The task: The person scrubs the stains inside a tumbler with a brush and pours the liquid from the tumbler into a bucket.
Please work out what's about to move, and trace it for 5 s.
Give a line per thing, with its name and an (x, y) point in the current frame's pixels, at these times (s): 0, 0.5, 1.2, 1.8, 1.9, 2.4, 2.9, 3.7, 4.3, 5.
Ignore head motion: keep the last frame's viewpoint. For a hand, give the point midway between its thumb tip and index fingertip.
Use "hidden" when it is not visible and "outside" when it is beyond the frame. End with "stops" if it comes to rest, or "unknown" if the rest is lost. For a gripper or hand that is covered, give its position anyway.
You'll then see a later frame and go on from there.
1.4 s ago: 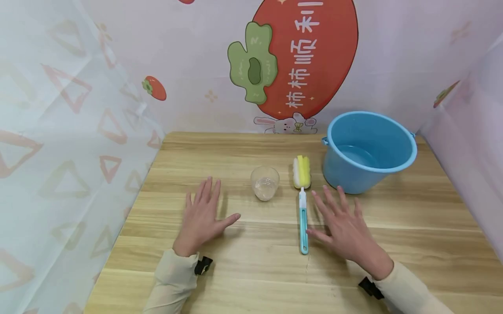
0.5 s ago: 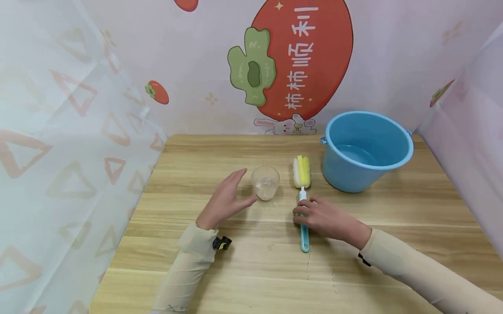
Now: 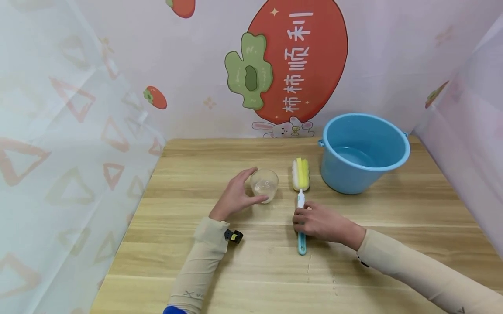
yellow sponge brush with teal handle: (301, 205) (298, 197) (308, 159) (299, 140) (298, 135) (283, 120) (268, 139) (264, 164) (265, 161) (265, 155)
left hand: (259, 183) (262, 182) (261, 183) (261, 182) (262, 182) (266, 181) stops
right hand: (297, 229) (290, 216) (296, 161) (295, 128) (295, 122) (278, 103) (264, 123) (257, 156) (258, 157) (256, 151)

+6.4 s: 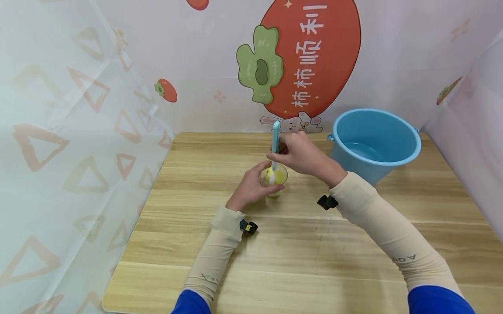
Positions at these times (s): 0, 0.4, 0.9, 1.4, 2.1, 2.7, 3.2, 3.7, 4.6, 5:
yellow sponge brush with teal handle: (275, 156) (273, 145) (271, 154) (271, 157) (272, 155) (275, 148) (277, 146) (275, 153) (272, 145) (270, 156)
right hand: (268, 155) (265, 144) (263, 155) (262, 158) (263, 156) (266, 146) (269, 145) (268, 153) (263, 145) (261, 159)

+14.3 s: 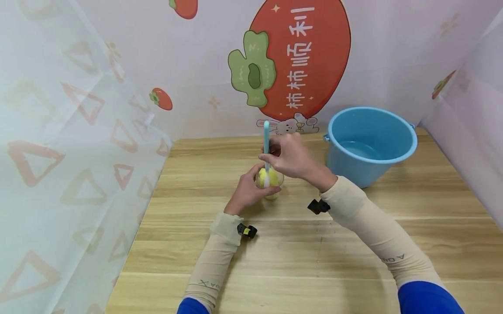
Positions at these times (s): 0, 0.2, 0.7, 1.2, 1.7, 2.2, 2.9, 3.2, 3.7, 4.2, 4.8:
right hand: (257, 155) (257, 149) (255, 154) (258, 155) (261, 152) (263, 148) (264, 156) (263, 147) (262, 157) (261, 158) (258, 153)

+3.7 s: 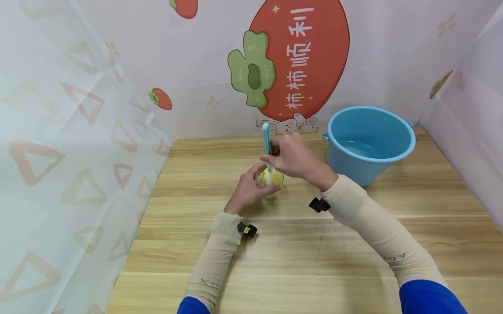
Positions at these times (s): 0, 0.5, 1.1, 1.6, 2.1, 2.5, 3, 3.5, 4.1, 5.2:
right hand: (261, 157) (260, 158) (257, 152) (256, 156) (257, 151) (254, 148) (258, 155) stops

